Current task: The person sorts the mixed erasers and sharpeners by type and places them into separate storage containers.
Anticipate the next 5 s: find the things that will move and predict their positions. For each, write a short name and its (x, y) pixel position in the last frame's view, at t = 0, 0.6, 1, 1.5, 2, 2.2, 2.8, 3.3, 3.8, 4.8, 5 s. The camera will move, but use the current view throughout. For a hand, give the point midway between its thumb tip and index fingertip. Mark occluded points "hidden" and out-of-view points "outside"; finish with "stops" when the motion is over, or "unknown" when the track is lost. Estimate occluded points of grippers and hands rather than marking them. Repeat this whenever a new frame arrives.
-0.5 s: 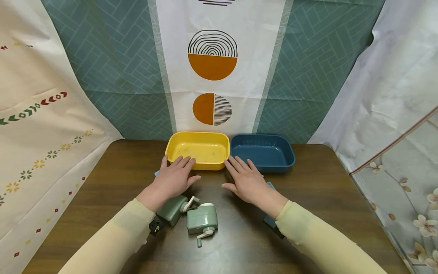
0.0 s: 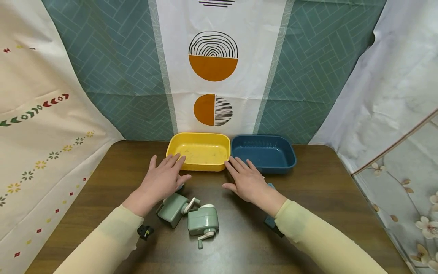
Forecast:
left hand: (184, 167) (174, 171) (169, 174) (170, 180) (170, 180) (170, 180) (168, 180) (168, 181) (168, 181) (164, 178) unknown

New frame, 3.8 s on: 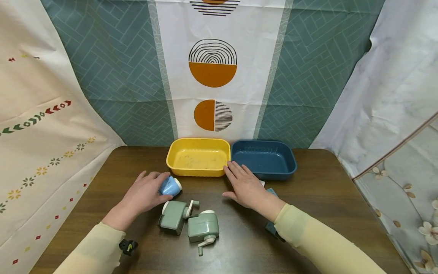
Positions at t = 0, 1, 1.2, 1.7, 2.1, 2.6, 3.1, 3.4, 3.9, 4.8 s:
light blue pencil sharpener: (170, 186) (167, 185) (167, 183) (165, 177) (167, 171) (173, 162) (177, 155) (180, 151) (185, 149) (189, 151)

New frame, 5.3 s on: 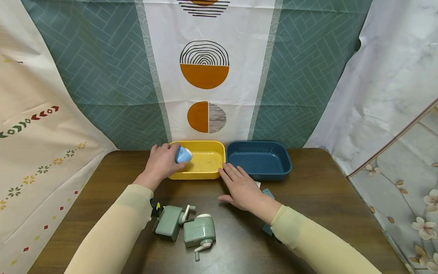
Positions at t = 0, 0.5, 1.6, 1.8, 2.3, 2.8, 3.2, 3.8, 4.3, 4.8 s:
left hand: (179, 154) (180, 156) (180, 157) (178, 156) (175, 153) (170, 156) (168, 157) (167, 164) (167, 171) (168, 177)

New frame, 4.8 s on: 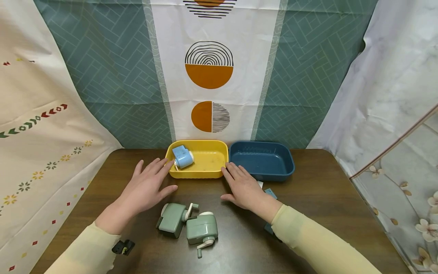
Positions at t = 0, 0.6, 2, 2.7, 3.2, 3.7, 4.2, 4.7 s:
left hand: (172, 175) (175, 186) (179, 213) (175, 216) (173, 217) (170, 217) stops

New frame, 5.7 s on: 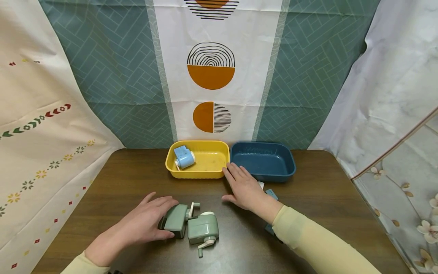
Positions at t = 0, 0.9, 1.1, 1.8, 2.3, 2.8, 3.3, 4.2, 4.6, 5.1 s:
green hand-crank pencil sharpener: (176, 220) (174, 213) (174, 208) (177, 193) (178, 184) (181, 174) (185, 166) (191, 156) (194, 154) (197, 153)
left hand: (173, 219) (172, 213) (172, 209) (174, 194) (175, 184) (178, 176) (182, 168) (188, 158) (192, 154) (195, 154)

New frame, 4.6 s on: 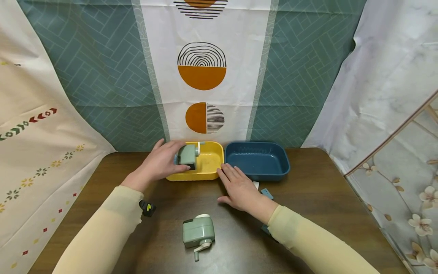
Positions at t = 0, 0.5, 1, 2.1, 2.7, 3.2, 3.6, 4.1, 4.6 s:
green hand-crank pencil sharpener: (187, 156) (191, 155) (193, 156) (195, 160) stops
left hand: (185, 156) (188, 155) (191, 157) (192, 160) (190, 161) (188, 159) (184, 161) (181, 170) (180, 180)

